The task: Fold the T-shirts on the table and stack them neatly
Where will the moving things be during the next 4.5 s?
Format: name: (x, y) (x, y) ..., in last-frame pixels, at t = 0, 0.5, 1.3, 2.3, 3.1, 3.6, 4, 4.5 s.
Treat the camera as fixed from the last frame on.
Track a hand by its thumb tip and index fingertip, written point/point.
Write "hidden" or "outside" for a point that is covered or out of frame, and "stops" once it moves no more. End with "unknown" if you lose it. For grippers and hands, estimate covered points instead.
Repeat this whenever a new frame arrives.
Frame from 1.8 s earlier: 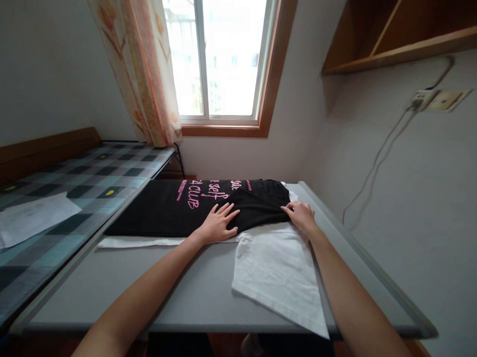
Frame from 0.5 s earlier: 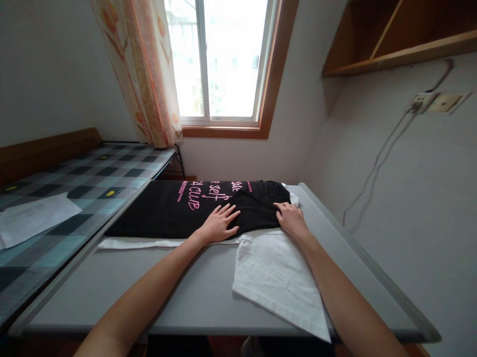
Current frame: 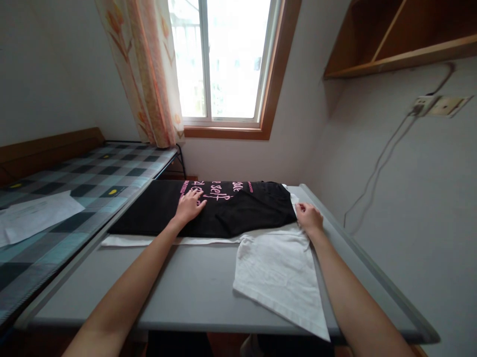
left hand: (207, 201)/(204, 193) (173, 204)/(171, 194) (172, 211)/(171, 200) (138, 209)/(125, 205) stops
right hand: (297, 204)/(296, 205) (288, 208)/(293, 207) (296, 216)/(299, 215) (325, 217)/(333, 216) (334, 228)/(336, 218) (335, 228)/(337, 217) (334, 227)/(336, 218) (330, 222)/(336, 215)

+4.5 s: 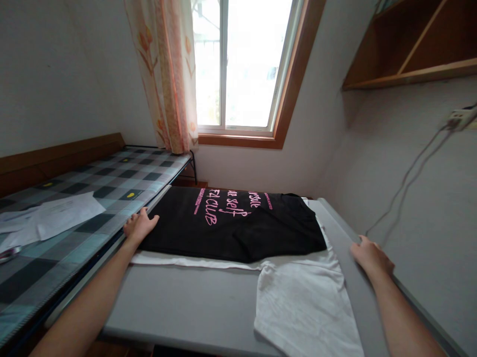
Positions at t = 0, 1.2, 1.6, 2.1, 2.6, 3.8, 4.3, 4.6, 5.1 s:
black T-shirt with pink lettering: (232, 224) (232, 224) (232, 224) (229, 224) (230, 224) (227, 225) (225, 229) (223, 218) (225, 217)
left hand: (157, 215)/(144, 210) (157, 215)/(146, 208) (196, 245)/(192, 241) (184, 252)/(195, 249) (136, 249)/(150, 242) (108, 234)/(108, 233) (122, 215)/(123, 216) unknown
right hand: (353, 243)/(359, 234) (331, 229)/(329, 226) (317, 254)/(302, 242) (315, 244)/(303, 238) (316, 246)/(304, 237) (338, 263)/(327, 264) (328, 251)/(321, 249) (310, 228)/(309, 229) (306, 228)/(309, 226)

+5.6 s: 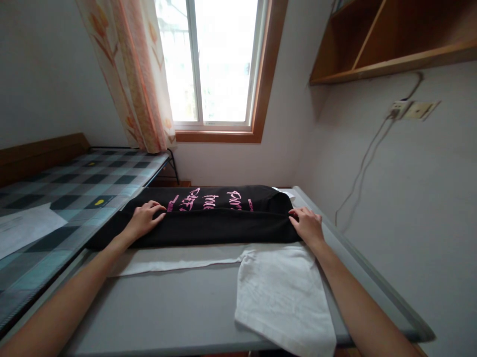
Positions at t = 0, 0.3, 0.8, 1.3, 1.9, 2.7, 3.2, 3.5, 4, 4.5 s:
black T-shirt with pink lettering: (205, 214) (205, 214) (207, 215) (207, 215) (207, 216) (207, 216) (207, 216) (205, 230) (207, 231) (208, 235)
left hand: (164, 214)/(164, 211) (172, 215)/(172, 214) (144, 216)/(147, 215) (145, 213)/(146, 211) (180, 229)/(183, 218) (107, 251)/(120, 243) (92, 245)/(98, 244) (77, 266)/(84, 266) (149, 233)/(154, 228) (183, 221)/(186, 211)
right hand: (291, 216)/(290, 214) (287, 217)/(285, 216) (273, 219)/(271, 213) (268, 224)/(265, 214) (257, 231)/(251, 219) (304, 238)/(294, 232) (314, 233)/(305, 235) (325, 264)/(307, 263) (286, 223)/(283, 227) (268, 190)/(266, 189)

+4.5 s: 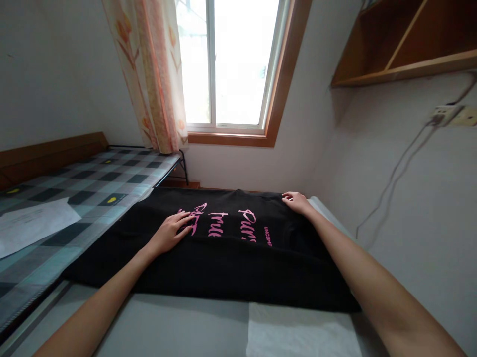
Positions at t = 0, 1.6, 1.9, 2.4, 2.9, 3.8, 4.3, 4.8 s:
left hand: (192, 228)/(195, 216) (189, 232)/(193, 223) (190, 232)/(193, 223) (188, 232)/(193, 223) (189, 232)/(193, 223) (241, 199)/(239, 195) (240, 193)/(240, 188) (240, 195)/(239, 192)
right hand: (283, 199)/(281, 198) (271, 191)/(272, 187) unknown

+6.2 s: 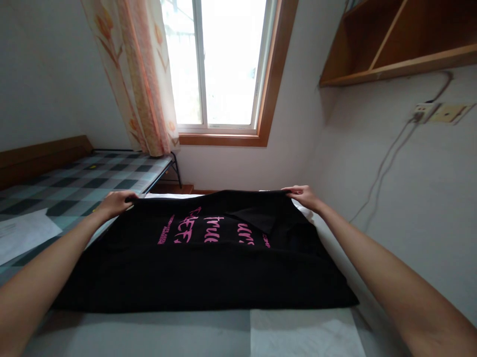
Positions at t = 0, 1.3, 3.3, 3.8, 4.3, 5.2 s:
black T-shirt with pink lettering: (211, 248) (210, 258) (208, 252) (211, 255) (209, 257) (206, 237)
left hand: (133, 203)/(137, 200) (179, 231)/(180, 225) unknown
right hand: (282, 194)/(281, 192) (257, 224)/(254, 220) (299, 218)/(302, 214) (302, 226)/(313, 232) (300, 227)/(310, 225) (287, 201)/(293, 197)

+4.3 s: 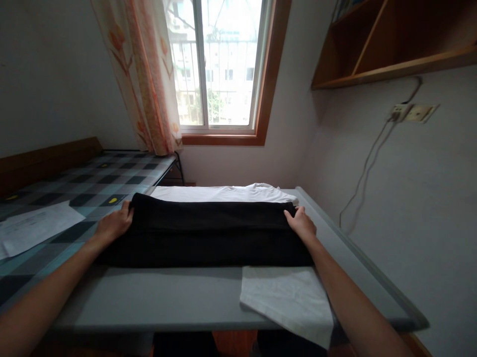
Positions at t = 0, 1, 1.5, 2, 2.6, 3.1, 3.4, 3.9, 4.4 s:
black T-shirt with pink lettering: (211, 233) (208, 219) (210, 218) (225, 217) (243, 215) (244, 215) (243, 216) (241, 216) (239, 216)
right hand: (287, 211)/(296, 210) (277, 190)/(282, 187) (252, 209)/(250, 199) (246, 214)/(243, 205) (249, 215)/(246, 208) (250, 216)/(246, 210) (223, 235)/(221, 228) (188, 237)/(189, 237) (172, 244)/(174, 245)

